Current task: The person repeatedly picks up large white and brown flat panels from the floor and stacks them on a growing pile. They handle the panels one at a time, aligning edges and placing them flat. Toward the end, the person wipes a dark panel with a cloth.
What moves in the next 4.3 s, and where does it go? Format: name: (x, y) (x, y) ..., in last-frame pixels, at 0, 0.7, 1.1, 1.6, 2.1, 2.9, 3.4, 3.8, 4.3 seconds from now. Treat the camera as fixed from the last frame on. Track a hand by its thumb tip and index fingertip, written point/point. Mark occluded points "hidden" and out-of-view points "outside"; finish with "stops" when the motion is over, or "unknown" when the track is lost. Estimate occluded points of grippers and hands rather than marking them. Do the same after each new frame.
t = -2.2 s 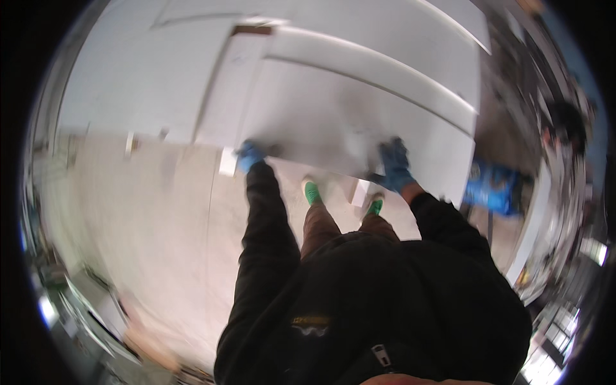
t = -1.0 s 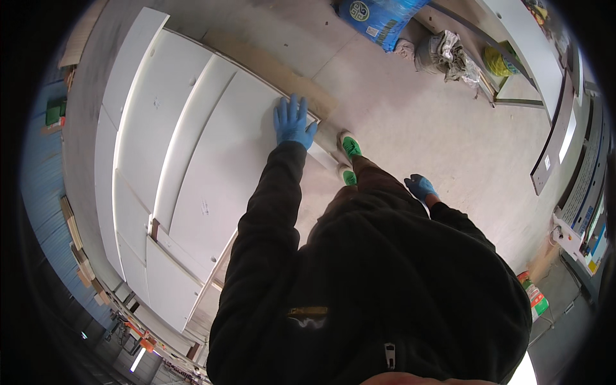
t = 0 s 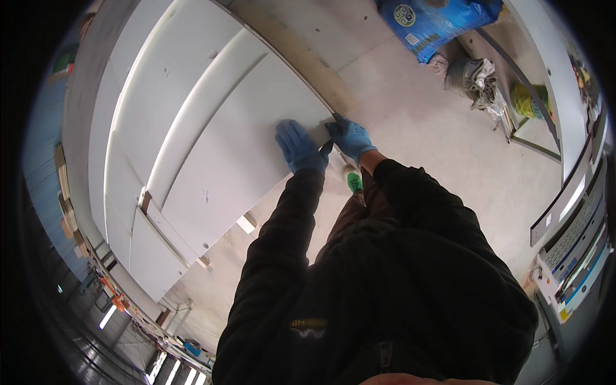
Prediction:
white panel with hinge holes: (241, 154) (233, 166) stops
long narrow brown panel: (568, 193) (568, 193) (568, 193) (568, 193) (568, 193) (573, 195) (577, 204) (546, 67) (324, 26)
left hand: (329, 140)/(292, 120) (213, 231)/(221, 239) (221, 221)/(224, 226) (228, 217)/(228, 220) (229, 206)/(230, 205) (456, 118)/(455, 121) (558, 193)/(555, 195) (547, 159)/(548, 142) (404, 35)/(399, 30)
right hand: (328, 126)/(335, 115) (286, 58)/(294, 62) (306, 47)/(314, 47) (300, 52)/(305, 49) (441, 153)/(454, 148) (527, 228)/(527, 223) (513, 243)/(512, 244) (529, 198)/(528, 191) (479, 13)/(469, 18)

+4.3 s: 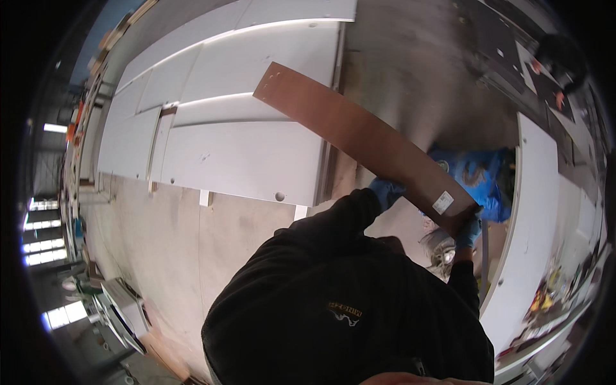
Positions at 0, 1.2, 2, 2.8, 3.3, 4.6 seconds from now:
long narrow brown panel: (366, 135) (286, 109) (243, 101) (245, 94) (246, 96) (273, 95)
left hand: (400, 184)/(401, 178) (286, 142)/(261, 142) (290, 139)/(263, 139) unknown
right hand: (480, 207)/(471, 205) (391, 109)/(390, 118) (324, 111)/(339, 111) (320, 109)/(329, 114) (318, 108)/(328, 113) (357, 130)/(364, 137)

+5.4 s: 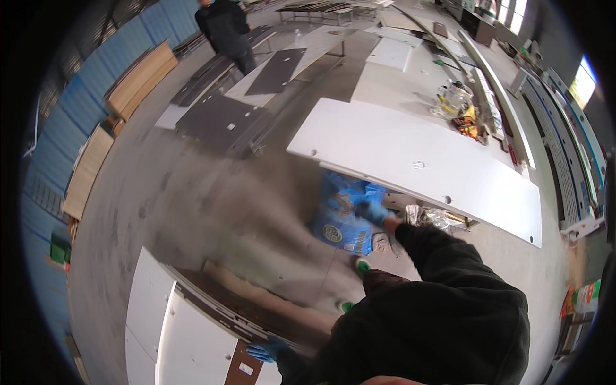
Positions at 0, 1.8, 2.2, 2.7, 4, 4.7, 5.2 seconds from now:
large white panel with hinge holes: (414, 154) (426, 175) (426, 176) (424, 177) (423, 177) (424, 178) (419, 176)
left hand: (264, 335)/(246, 344) (382, 194)/(385, 201) (386, 189)/(389, 193) (387, 188)/(390, 192) (384, 191)/(386, 194) (384, 190)/(387, 193) (385, 192)/(391, 194)
right hand: (354, 210)/(355, 209) (484, 165)/(490, 158) (482, 160)/(486, 156) (485, 159)/(490, 165) stops

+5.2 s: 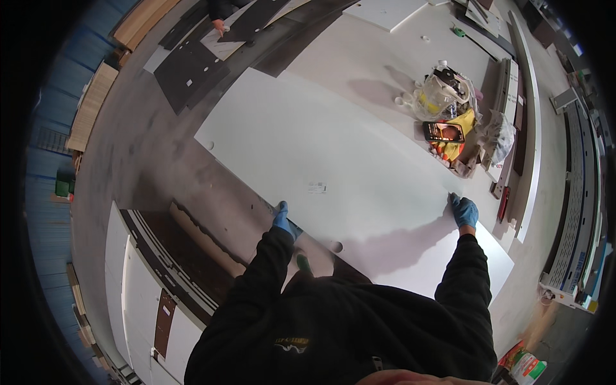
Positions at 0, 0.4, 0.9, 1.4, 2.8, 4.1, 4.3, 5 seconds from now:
large white panel with hinge holes: (351, 183) (349, 177) (348, 181) (317, 190) (202, 326) (201, 355) (196, 356) (200, 350)
left hand: (282, 202)/(298, 201) (286, 198)/(303, 199) (285, 203)/(298, 201) (267, 217)/(273, 216) (217, 356)/(222, 351) (219, 379)/(222, 376) (213, 382)/(216, 378) (216, 373)/(219, 371)
right hand: (453, 195)/(460, 207) (458, 202)/(466, 215) (466, 209)/(473, 224) (470, 206)/(475, 222) (205, 245)/(222, 230) (175, 301)/(186, 293) (172, 304)/(183, 296) (178, 297)/(188, 291)

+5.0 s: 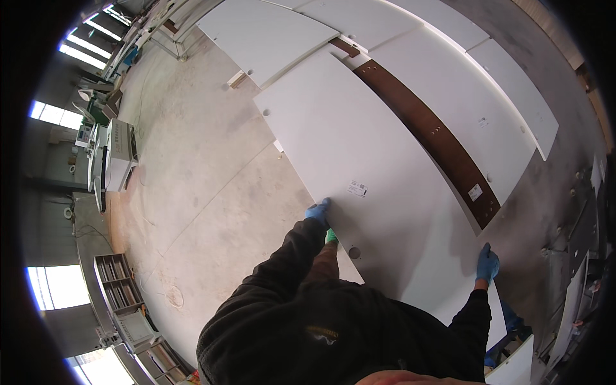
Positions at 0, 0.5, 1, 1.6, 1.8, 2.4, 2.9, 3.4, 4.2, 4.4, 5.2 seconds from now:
large white panel with hinge holes: (385, 197) (382, 190) (386, 187) (385, 199) (383, 193) (391, 160) (386, 137) (377, 127) (371, 111) (373, 113) (373, 133)
left hand: (327, 198)/(328, 200) (324, 189)/(326, 190) (328, 186)/(330, 189) (322, 181)/(326, 182) (319, 176)/(314, 170) (308, 146)/(295, 141) (300, 122)/(290, 123) (291, 106)/(279, 110) (284, 96)/(272, 98) (284, 95)/(271, 98) (279, 95)/(271, 95)
right hand: (489, 243)/(485, 254) (483, 231)/(481, 244) (487, 222)/(488, 232) (466, 333)/(466, 340) (468, 328)/(468, 328) (481, 299)/(476, 307) (486, 269)/(488, 277) (483, 261)/(490, 268) (476, 238)/(481, 246) (475, 243)/(479, 250) (468, 252)/(469, 265)

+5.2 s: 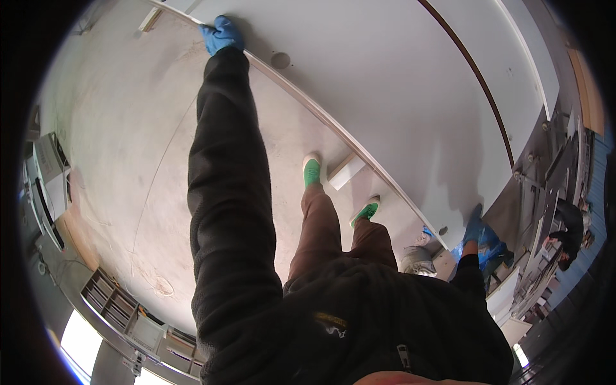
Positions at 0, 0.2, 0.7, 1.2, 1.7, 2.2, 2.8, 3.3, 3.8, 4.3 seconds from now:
large white panel with hinge holes: (366, 58) (366, 62) (352, 67) (365, 75) (405, 101) (401, 101) (403, 95) (402, 88) stops
left hand: (219, 18)/(204, 22) (218, 21)/(210, 19) (240, 30)/(225, 45) (370, 160)/(366, 162) (433, 228)/(450, 211) (444, 221)/(469, 203) (441, 219)/(466, 199) (427, 234)/(457, 220) (428, 227)/(458, 219) (432, 229)/(460, 221)
right hand: (478, 203)/(474, 211) (477, 204)/(475, 211) (469, 208)/(463, 213) (459, 211)/(455, 210) (450, 228)/(447, 222) (449, 230)/(451, 224) (448, 230)/(452, 224) (426, 271)/(429, 265) (421, 311)/(412, 307) (399, 308)/(395, 304)

